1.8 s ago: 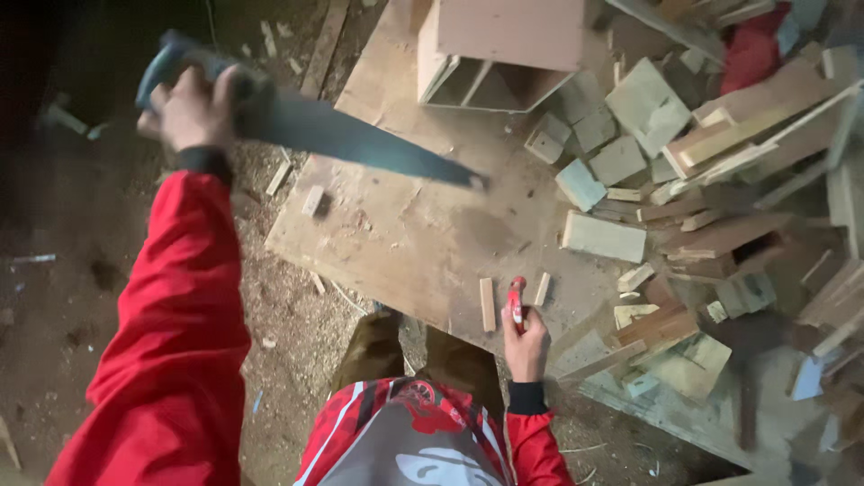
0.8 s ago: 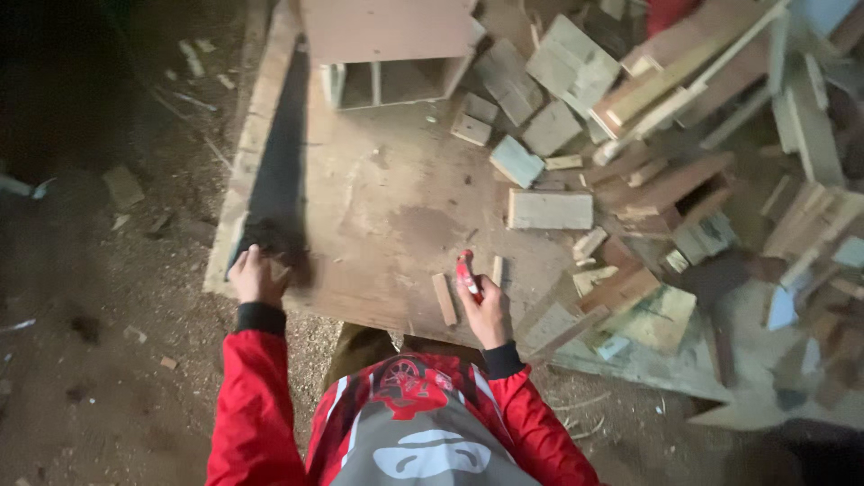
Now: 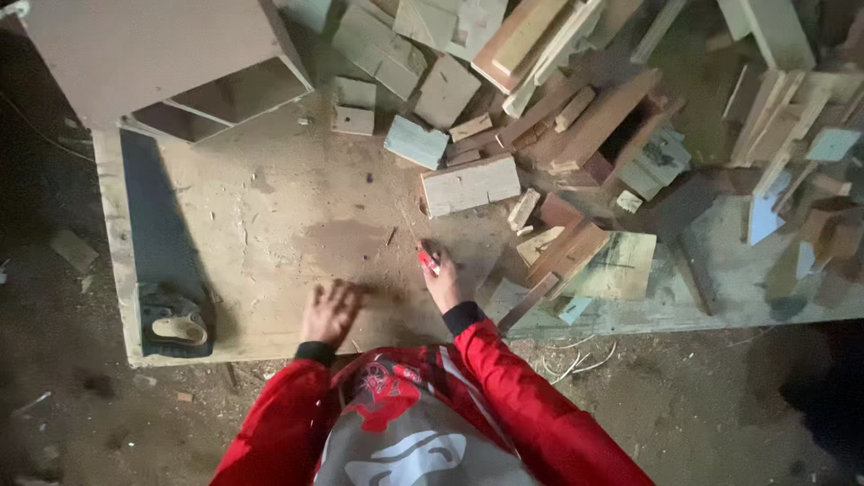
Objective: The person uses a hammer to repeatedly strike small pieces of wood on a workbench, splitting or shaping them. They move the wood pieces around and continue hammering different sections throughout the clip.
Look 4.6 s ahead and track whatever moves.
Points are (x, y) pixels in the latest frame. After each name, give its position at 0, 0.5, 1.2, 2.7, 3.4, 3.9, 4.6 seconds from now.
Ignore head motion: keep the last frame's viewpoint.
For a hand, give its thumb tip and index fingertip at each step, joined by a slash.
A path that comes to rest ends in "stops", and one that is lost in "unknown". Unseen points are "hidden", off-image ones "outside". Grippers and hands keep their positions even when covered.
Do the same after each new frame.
red claw hammer: (428, 259) (393, 226) (382, 262) (402, 289) (363, 315) (360, 313) (337, 311)
pale rectangular wood block: (470, 186) (470, 186) (470, 186) (289, 246) (250, 249) (303, 258) (305, 262)
thin reddish-brown wood strip: (374, 293) (288, 285) (275, 287) (282, 318) stops
short pale wood stick: (410, 229) (409, 245) (407, 272) stops
left hand: (349, 307)/(357, 290) (281, 302)/(268, 287) (262, 310)/(257, 293) (258, 264)/(283, 271) (253, 287)/(245, 269) (284, 292)/(275, 263) (293, 278)/(290, 273)
right hand: (419, 255)/(438, 236) (383, 228)/(402, 229) (375, 266)/(383, 249) (391, 297)/(392, 289) (351, 323)/(352, 304) (344, 307)/(348, 305) (321, 318)/(325, 308)

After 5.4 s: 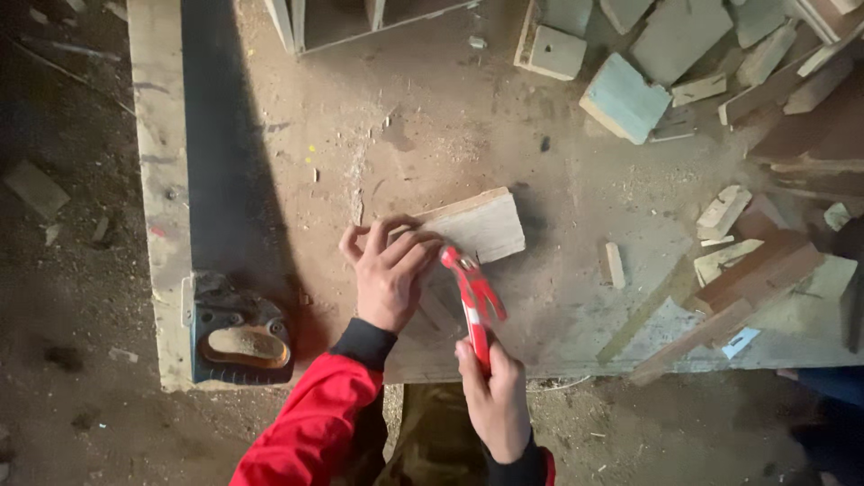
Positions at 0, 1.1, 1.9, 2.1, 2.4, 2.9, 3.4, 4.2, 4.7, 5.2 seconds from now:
red claw hammer: (473, 311) (482, 299) (476, 297) (497, 309) (483, 309) (480, 299) (482, 290) (517, 309) (479, 282) (489, 297)
pale rectangular wood block: (463, 231) (460, 224) (459, 228) (461, 228) (458, 233) (463, 232) (455, 227) (447, 227) (449, 218) (449, 233)
left hand: (435, 255)/(437, 244) (430, 247)/(434, 234) (435, 248)/(438, 239) (434, 248)/(440, 236) (435, 249)/(440, 237) (434, 242)/(435, 233) (434, 241)/(437, 229) (407, 274)/(397, 205) (369, 253)/(388, 203) (389, 268)/(392, 201)
right hand: (466, 351)/(464, 351) (473, 335)/(473, 348) (469, 331)/(471, 337) (485, 346)/(482, 354) (481, 349)/(482, 360) (473, 331)/(474, 336) (474, 334)/(473, 340) (500, 354)/(498, 355) (473, 332)/(481, 335) (481, 341)/(482, 340)

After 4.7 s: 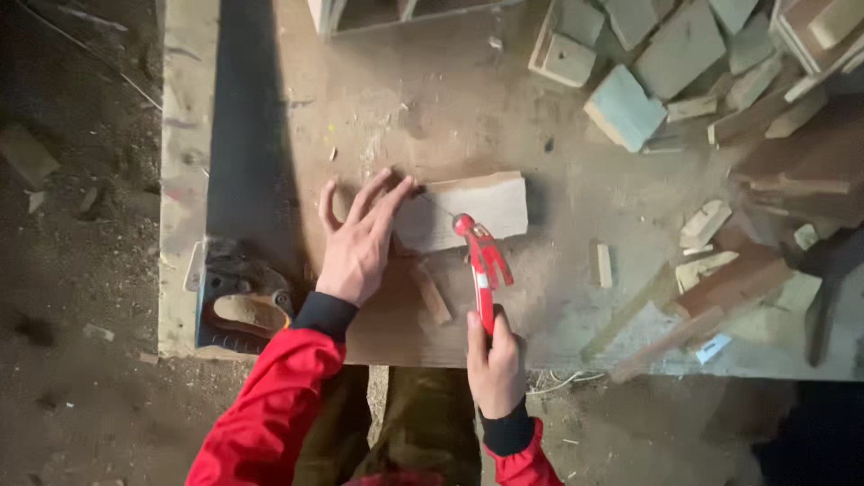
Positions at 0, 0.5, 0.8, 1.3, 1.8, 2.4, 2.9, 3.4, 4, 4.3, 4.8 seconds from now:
red claw hammer: (482, 279) (491, 294) (556, 374) (478, 285) (583, 431) (469, 274) (502, 304) (505, 295) (453, 280) (464, 268) (561, 393)
left hand: (382, 241)/(406, 193) (398, 258)/(408, 192) (379, 244)/(408, 190) (385, 238)/(408, 187) (391, 247)/(407, 185) (396, 249)/(406, 184) (421, 259)/(394, 190) (421, 259)/(396, 189) (421, 257)/(392, 186) stops
right hand: (474, 326)/(480, 331) (481, 335)/(482, 335) (484, 346)/(485, 353) (468, 322)/(472, 324) (509, 380)/(499, 371) (460, 315)/(464, 320) (489, 338)/(480, 327) (503, 336)/(493, 319) (460, 318)/(460, 320) (467, 303)/(466, 308) (498, 337)/(484, 326)

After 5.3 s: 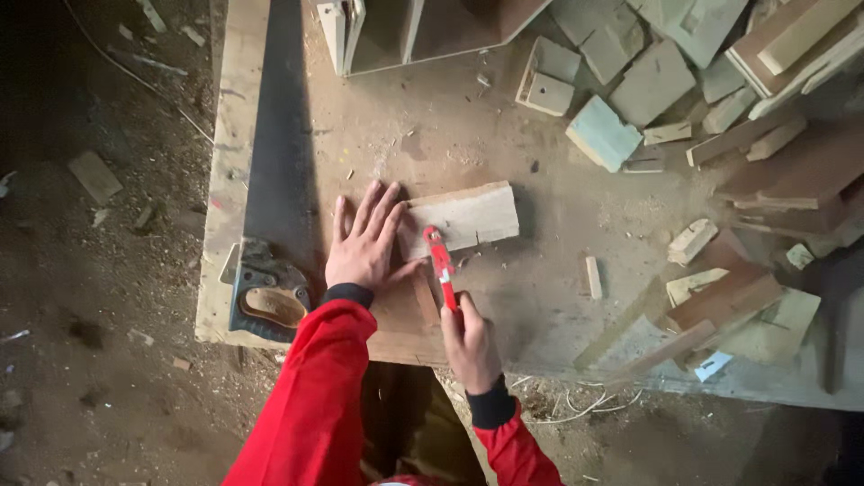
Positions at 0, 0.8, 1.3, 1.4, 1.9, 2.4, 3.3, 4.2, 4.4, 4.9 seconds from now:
red claw hammer: (443, 271) (486, 271) (457, 274) (451, 284) (463, 266) (495, 311) (478, 258) (449, 257) (449, 262) (459, 257)
right hand: (446, 307)/(452, 309) (483, 301)/(478, 284) (459, 305)/(459, 307) (455, 311)/(454, 309) (464, 292)/(465, 293) (480, 308)/(474, 305) (480, 290)/(474, 298) (459, 280)/(459, 286) (457, 286)/(459, 293) (463, 284)/(464, 292)

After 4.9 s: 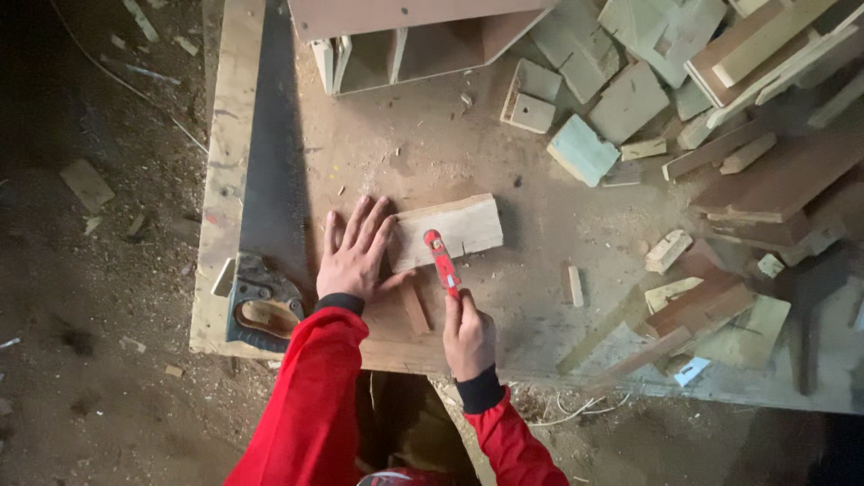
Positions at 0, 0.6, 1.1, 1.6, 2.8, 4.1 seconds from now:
red claw hammer: (447, 271) (448, 285) (447, 274) (506, 383) (512, 376) (446, 270)
right hand: (451, 297)/(452, 305) (449, 304)/(453, 301) (450, 299)/(453, 305) (471, 335)/(469, 319) (497, 347)/(477, 328) (452, 300)/(459, 302)

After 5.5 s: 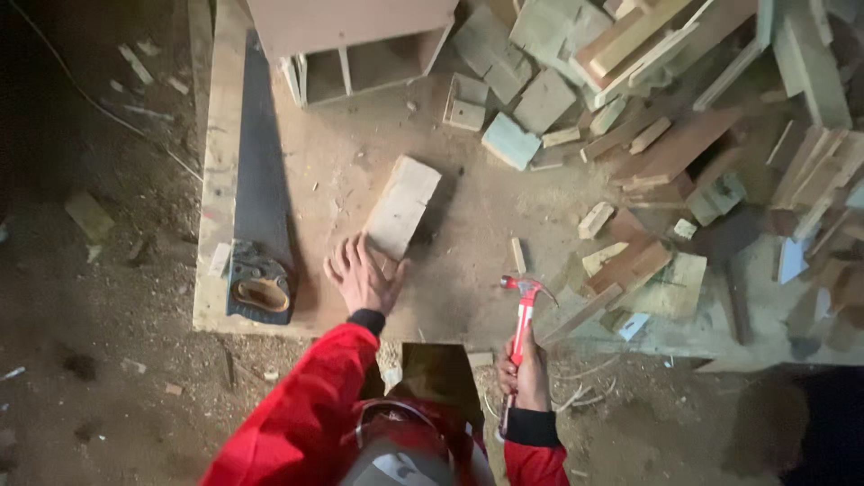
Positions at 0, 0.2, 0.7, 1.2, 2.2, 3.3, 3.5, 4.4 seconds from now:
red claw hammer: (522, 324) (530, 295) (516, 277) (514, 261) (392, 246) (398, 238) (398, 239) (379, 234)
pale rectangular wood block: (402, 207) (392, 207) (392, 212) (398, 205) (376, 216) stops
left hand: (406, 265)/(361, 234) (416, 269)/(373, 251) (403, 185)/(381, 150) (420, 200)/(394, 150) (353, 302)/(350, 291) (338, 302)/(335, 292) (340, 302)/(337, 291) (379, 312)/(370, 269)
right hand: (532, 325)/(513, 348) (537, 296)/(523, 322) (517, 292)/(516, 301) (516, 286)/(518, 292) (410, 295)/(402, 249) (424, 270)/(427, 259) (425, 268)/(428, 258) (420, 270)/(416, 290)

